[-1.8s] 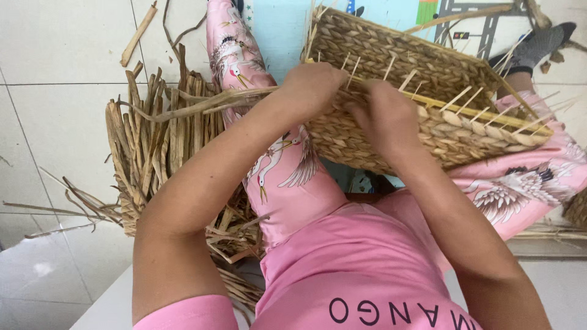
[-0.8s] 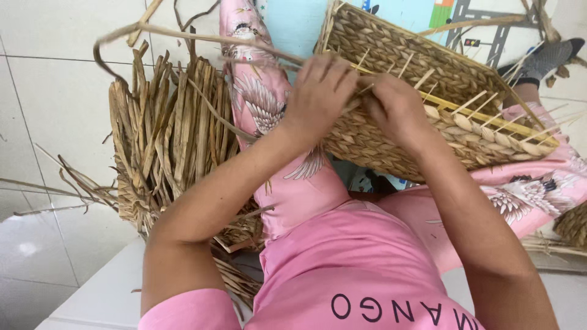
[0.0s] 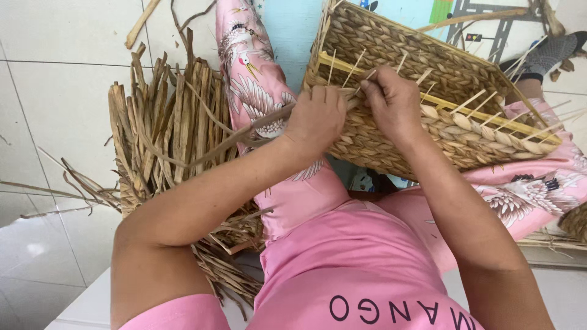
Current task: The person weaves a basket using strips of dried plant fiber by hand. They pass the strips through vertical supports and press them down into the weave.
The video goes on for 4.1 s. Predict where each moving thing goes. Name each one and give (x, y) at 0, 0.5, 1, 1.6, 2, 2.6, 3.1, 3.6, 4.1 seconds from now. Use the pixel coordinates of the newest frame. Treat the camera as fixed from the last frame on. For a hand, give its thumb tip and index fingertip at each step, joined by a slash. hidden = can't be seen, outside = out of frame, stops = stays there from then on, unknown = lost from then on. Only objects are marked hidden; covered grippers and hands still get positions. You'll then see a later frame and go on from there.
woven rectangular basket: (429, 96) (436, 100) stops
long dried fiber strip: (229, 140) (207, 107) (194, 100) (198, 133) (211, 130) (210, 131) (216, 77) (221, 51) (251, 32)
long dried fiber strip: (211, 112) (225, 108) (300, 83) (254, 62) (227, 50) (213, 96) (202, 74) (211, 79) (325, 108)
left hand: (335, 112)/(333, 102) (337, 92)/(330, 81) (284, 78)/(281, 68) (351, 99)/(343, 84) (333, 96)/(337, 83) (330, 94)/(324, 85) (317, 72)/(314, 67) (330, 88)/(338, 73) (331, 92)/(325, 84)
right hand: (366, 82)/(367, 82) (365, 86)/(369, 85) (340, 96)/(347, 87) (353, 107)/(358, 97) (347, 97)/(342, 88) (353, 80)/(353, 77) (351, 83)/(362, 78) (336, 85)/(342, 83) (344, 84)/(351, 81)

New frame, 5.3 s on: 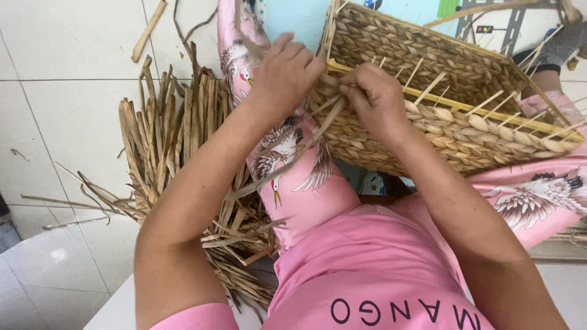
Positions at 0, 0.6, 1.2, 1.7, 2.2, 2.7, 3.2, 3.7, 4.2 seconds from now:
long dried fiber strip: (275, 172) (334, 110) (194, 36) (282, 43) (244, 21) (256, 172) (268, 156) (341, 184) (398, 125)
long dried fiber strip: (249, 46) (246, 73) (220, 75) (317, 111) (313, 101) (295, 125) (296, 120) (292, 124) (275, 136)
left hand: (312, 72)/(316, 64) (325, 128)/(318, 100) (303, 76)/(306, 65) (299, 138)/(302, 115) (322, 85)/(329, 76) (317, 71)/(314, 65) (317, 75)/(316, 66) (312, 72)/(309, 67) (298, 65)/(294, 59)
right hand: (344, 89)/(346, 85) (345, 79)/(344, 79) (321, 86)/(326, 77) (328, 75)/(334, 74) (332, 81)/(335, 62) (332, 88)/(332, 82) (324, 96)/(327, 84) (328, 102)/(328, 87) (355, 102)/(352, 91)

